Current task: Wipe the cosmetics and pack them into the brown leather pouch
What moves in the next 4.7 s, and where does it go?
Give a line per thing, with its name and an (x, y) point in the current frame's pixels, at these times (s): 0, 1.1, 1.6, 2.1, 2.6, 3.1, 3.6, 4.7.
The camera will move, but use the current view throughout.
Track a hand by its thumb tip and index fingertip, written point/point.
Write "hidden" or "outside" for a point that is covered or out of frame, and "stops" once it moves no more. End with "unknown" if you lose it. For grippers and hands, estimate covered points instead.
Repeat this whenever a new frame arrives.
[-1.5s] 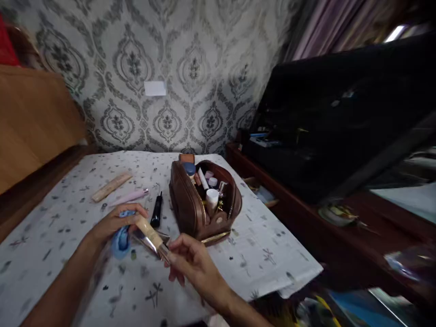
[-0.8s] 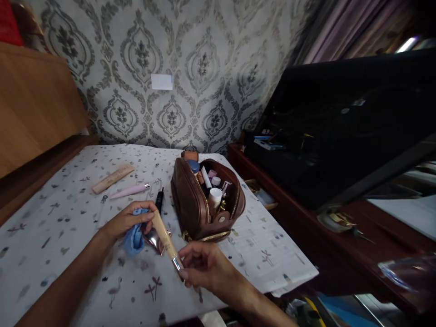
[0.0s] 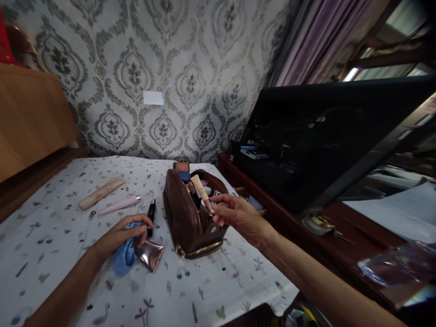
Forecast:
slim beige tube with silver cap: (202, 193) (202, 182) (195, 185) (192, 185) stops
blue wiping cloth: (125, 255) (166, 230) stops
left hand: (148, 226)/(150, 230) (176, 208)/(190, 199) stops
right hand: (208, 207)/(209, 201) (203, 189)/(209, 187) (196, 192)/(198, 191) (197, 197)/(194, 193) (195, 191)/(193, 188) (196, 186)/(193, 184) (196, 190)/(194, 184) (188, 190)/(191, 185)

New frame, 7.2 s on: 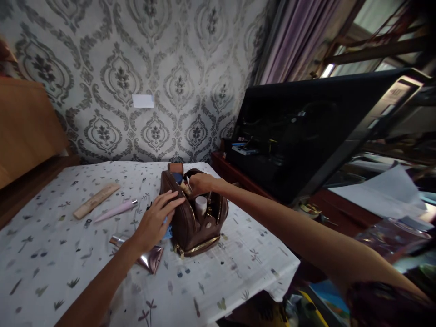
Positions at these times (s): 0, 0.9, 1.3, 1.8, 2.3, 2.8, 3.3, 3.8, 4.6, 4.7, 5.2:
blue wiping cloth: (167, 233) (172, 228) (172, 229) (170, 229) (168, 226) (167, 228) (123, 222) (119, 235) (112, 261) (114, 253) (142, 241)
black tube with silver cap: hidden hidden hidden hidden hidden hidden (157, 217) (152, 210) (137, 249) (136, 250) (160, 239)
left hand: (171, 209)/(185, 200) (172, 210)/(186, 198) (173, 209)/(186, 199) (174, 210)/(185, 198) (171, 209)/(183, 199) (169, 209)/(182, 200) (125, 194)/(126, 194) (151, 221)/(151, 208) (139, 243)/(145, 235) (135, 225)/(138, 223) (151, 234)/(152, 230)
right hand: (191, 200)/(192, 191) (187, 189)/(182, 189) (187, 187)/(181, 188) (187, 190)/(184, 190) (198, 191)/(194, 196) (208, 225)/(206, 228) (195, 236)/(190, 246) (141, 252)/(140, 239) (148, 237)/(145, 238) (146, 239)/(146, 240) (147, 242)/(147, 241)

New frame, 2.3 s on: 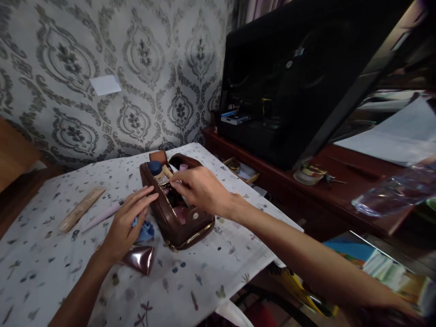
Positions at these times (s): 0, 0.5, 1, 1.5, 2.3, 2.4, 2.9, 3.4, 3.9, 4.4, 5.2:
blue wiping cloth: (144, 230) (143, 232) (101, 233) (97, 248) (91, 278) (92, 269) (124, 249) (97, 258) (71, 254) (78, 252) (92, 229)
black tube with silver cap: hidden hidden (126, 225) (134, 211) (112, 263) (111, 265) (134, 248) (111, 255) (102, 252) (105, 252) (123, 239)
left hand: (146, 209)/(159, 195) (144, 210)/(158, 197) (94, 203)/(100, 201) (139, 220)/(138, 207) (120, 252)/(130, 240) (111, 235)/(118, 230) (132, 240)/(136, 233) (102, 228)/(111, 233) (55, 225)/(79, 228) (70, 225)/(84, 230) (90, 206)/(92, 213)
right hand: (173, 183)/(172, 188) (192, 218)/(192, 220) (173, 238)/(170, 248) (127, 258)/(125, 245) (128, 243)/(129, 243) (127, 246)/(130, 245) (125, 251)/(128, 248) (128, 254)/(122, 250) (131, 246)/(131, 239) (131, 251)/(131, 246) (137, 251)/(135, 249)

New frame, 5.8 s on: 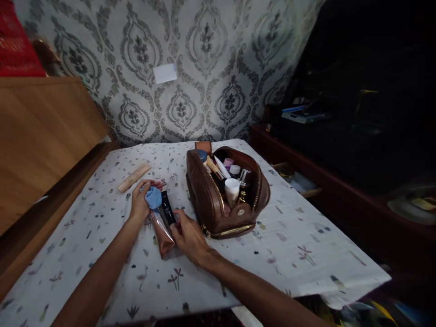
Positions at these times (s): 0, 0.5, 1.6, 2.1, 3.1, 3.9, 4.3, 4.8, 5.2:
blue wiping cloth: (153, 197) (150, 203) (144, 204) (144, 208) (156, 241) (157, 223) (158, 218) stops
black tube with silver cap: (168, 210) (167, 209) (158, 213) (163, 214) (191, 210) (182, 219) (222, 152) (215, 161) (214, 161)
left hand: (152, 180)/(152, 182) (147, 183)/(152, 188) (147, 183)/(149, 189) (146, 184)/(150, 191) (171, 229)/(174, 234) (163, 196)/(170, 197) (166, 195)/(169, 200) (168, 196)/(171, 203) (169, 197)/(172, 204)
right hand: (173, 226)/(169, 214) (171, 218)/(172, 213) (168, 232)/(164, 220) (171, 237)/(168, 232) (177, 226)/(175, 206) (180, 246)/(183, 240) (223, 162)/(225, 155) (212, 167)/(216, 161) (212, 167)/(217, 163)

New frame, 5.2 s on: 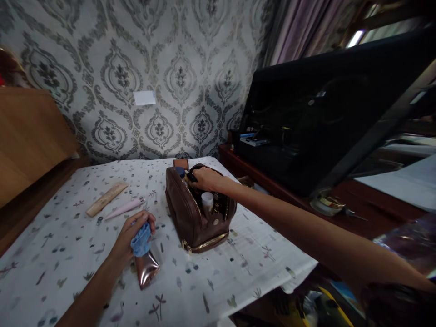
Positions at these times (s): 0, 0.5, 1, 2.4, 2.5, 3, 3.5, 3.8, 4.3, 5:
blue wiping cloth: (141, 240) (136, 235) hidden (97, 296) (96, 307) (130, 241) (98, 244) (87, 250) (83, 223) (104, 217)
large peach-beige tube: (107, 198) (107, 198) (107, 198) (107, 242) (112, 248) (104, 249) (117, 252) (111, 256) (118, 235) (128, 240)
left hand: (151, 214)/(153, 221) (142, 208)/(147, 216) (117, 212)/(121, 206) (115, 259)/(114, 249) (118, 262)/(124, 257) (138, 236)/(139, 235) (107, 233)/(107, 235) (102, 228)/(98, 229) (92, 205)/(96, 209) (111, 211)/(108, 212)
right hand: (190, 182)/(194, 179) (188, 176)/(192, 171) (126, 287)/(124, 270) (127, 266)/(124, 246) (126, 265)/(125, 243) (127, 271)/(127, 252) (130, 267)/(126, 247) (125, 272)/(123, 248) (133, 243)/(134, 242) (127, 265)/(132, 242)

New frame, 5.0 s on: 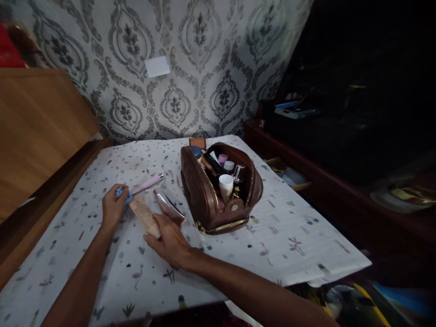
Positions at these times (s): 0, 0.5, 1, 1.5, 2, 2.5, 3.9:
blue wiping cloth: (123, 194) (160, 196) (154, 196) (139, 195) (134, 197) (148, 191) (132, 192)
metallic rose-gold tube: (170, 208) (168, 206) (163, 206) (157, 207) (154, 208) (158, 206) (159, 194)
large peach-beige tube: (144, 216) (148, 232) stops
left hand: (130, 189)/(127, 189) (163, 188)/(164, 185) (161, 187)/(161, 190) (150, 181)/(148, 188) (141, 177)/(140, 188) (147, 176)/(154, 179) (143, 187)/(141, 184)
right hand: (144, 238)/(149, 218) (160, 222)/(159, 213) (170, 216)/(160, 204) (153, 223)/(154, 200) (158, 216)/(154, 201) (158, 215)/(160, 195) (168, 198)/(166, 190)

